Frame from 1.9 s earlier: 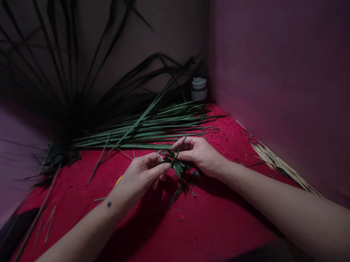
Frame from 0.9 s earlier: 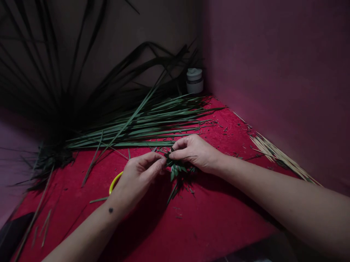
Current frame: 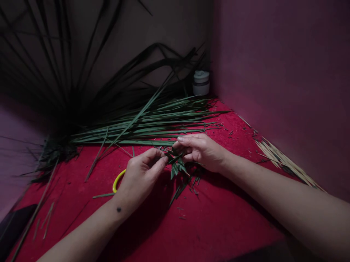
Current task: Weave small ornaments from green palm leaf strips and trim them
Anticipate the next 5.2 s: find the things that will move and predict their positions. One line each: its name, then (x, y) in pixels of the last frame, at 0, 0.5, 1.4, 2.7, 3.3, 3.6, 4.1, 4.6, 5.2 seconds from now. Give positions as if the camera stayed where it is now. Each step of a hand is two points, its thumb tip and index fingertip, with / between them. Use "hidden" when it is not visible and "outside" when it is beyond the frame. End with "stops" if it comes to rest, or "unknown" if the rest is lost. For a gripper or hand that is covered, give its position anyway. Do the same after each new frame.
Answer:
small woven palm leaf ornament: (177, 163) (177, 163) (178, 167) (170, 155) (174, 156) (172, 155) (174, 157) (174, 156) (174, 165)
left hand: (170, 159)/(168, 162) (172, 157)/(170, 161) (175, 158)/(173, 165) (170, 152)/(166, 156) (172, 151)/(173, 153) (172, 151)/(173, 151) (176, 154)/(173, 152) (175, 154)/(172, 152) (165, 148)/(166, 147)
right hand: (177, 140)/(174, 148) (176, 152)/(178, 154) (175, 157)/(177, 156) (171, 155)/(172, 143) (175, 155)/(172, 147) (174, 156)/(172, 146) (178, 163)/(169, 155) (177, 161)/(169, 152) (176, 166)/(171, 157)

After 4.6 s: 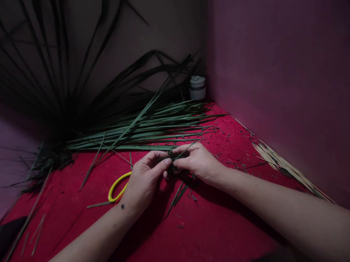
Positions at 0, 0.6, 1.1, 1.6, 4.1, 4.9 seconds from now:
small woven palm leaf ornament: (172, 162) (172, 171) (174, 174) (175, 174) hidden hidden
left hand: (172, 159)/(170, 157) (161, 153)/(163, 152) (169, 165)/(169, 167) (167, 162)/(168, 162) unknown
right hand: (174, 166)/(167, 157) (173, 172)/(168, 163) (174, 174)/(171, 171) (175, 176)/(170, 173) (174, 155)/(176, 159) (171, 155)/(175, 158)

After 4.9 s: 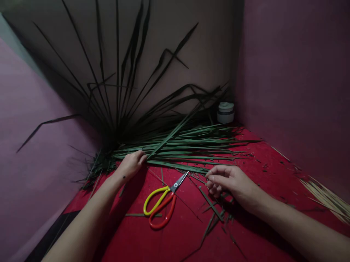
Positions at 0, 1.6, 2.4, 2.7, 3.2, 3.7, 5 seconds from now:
left hand: (148, 157)/(148, 161) (101, 176)/(108, 178) (109, 189)/(116, 184) (103, 174)/(107, 171) (33, 255)/(21, 261) unknown
right hand: (208, 177)/(210, 180) (204, 190)/(206, 187) (202, 191)/(207, 188) (204, 188)/(208, 186) (205, 188)/(210, 188) stops

